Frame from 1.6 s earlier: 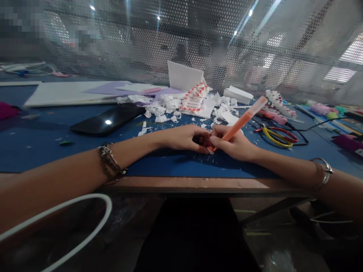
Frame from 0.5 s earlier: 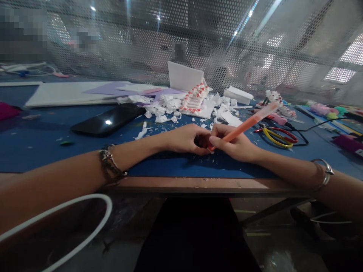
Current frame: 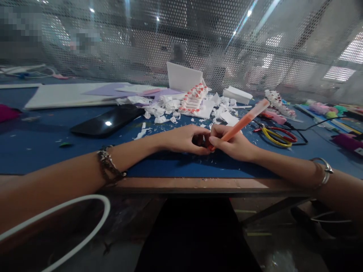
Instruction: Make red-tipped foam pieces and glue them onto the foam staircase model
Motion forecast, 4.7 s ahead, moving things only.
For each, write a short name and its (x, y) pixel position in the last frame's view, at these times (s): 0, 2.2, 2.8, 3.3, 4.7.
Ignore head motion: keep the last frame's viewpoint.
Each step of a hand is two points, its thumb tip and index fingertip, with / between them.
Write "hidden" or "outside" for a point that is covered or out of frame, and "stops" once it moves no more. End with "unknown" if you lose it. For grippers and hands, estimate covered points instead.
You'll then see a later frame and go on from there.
orange marker pen: (241, 124) (250, 134) stops
small red-tipped foam piece: (211, 150) (198, 106) (199, 104) (200, 107) (198, 102)
pink hot glue gun: (274, 118) hidden (244, 82) (239, 86) (261, 106)
left hand: (210, 153)/(210, 148) (195, 106)/(197, 103) (194, 106)/(197, 103) (197, 107)/(200, 104) (198, 104)/(198, 101)

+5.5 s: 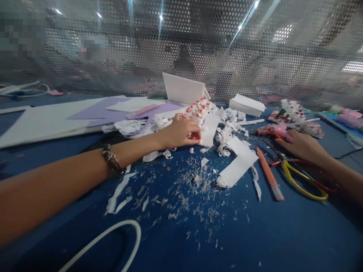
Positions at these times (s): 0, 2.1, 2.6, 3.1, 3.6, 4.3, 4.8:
flat white foam strip: (238, 168) (238, 168) (238, 168) (238, 168) (238, 168) (237, 173) (235, 150)
left hand: (201, 142)/(198, 141) (65, 169)/(72, 147) (163, 140)/(152, 148) (170, 123)/(169, 124) (215, 183)/(206, 185) (208, 190)/(202, 194) (210, 188)/(204, 189)

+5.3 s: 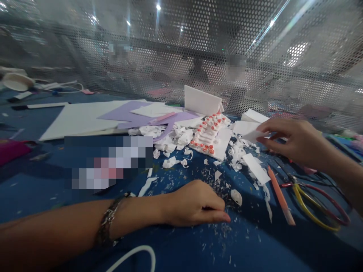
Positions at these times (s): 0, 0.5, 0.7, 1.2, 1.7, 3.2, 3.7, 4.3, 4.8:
flat white foam strip: (248, 131) (241, 145) (240, 149) (241, 144) (241, 144) (232, 159) (242, 145) (239, 167) (230, 199)
left hand: (229, 220)/(210, 223) (229, 220)/(217, 215) (229, 209)/(216, 213) (224, 201)/(219, 203) (226, 217)/(209, 214) (226, 202)/(218, 206) (232, 211)/(244, 205) (199, 144)/(191, 146) (211, 180)/(196, 183)
right hand: (262, 138)/(259, 138) (251, 158)/(241, 140) (250, 161)/(240, 144) (251, 162)/(241, 143) (252, 162)/(241, 143) (257, 167)/(235, 149) (260, 161)/(241, 146) (251, 161)/(244, 163) (241, 200)/(233, 205)

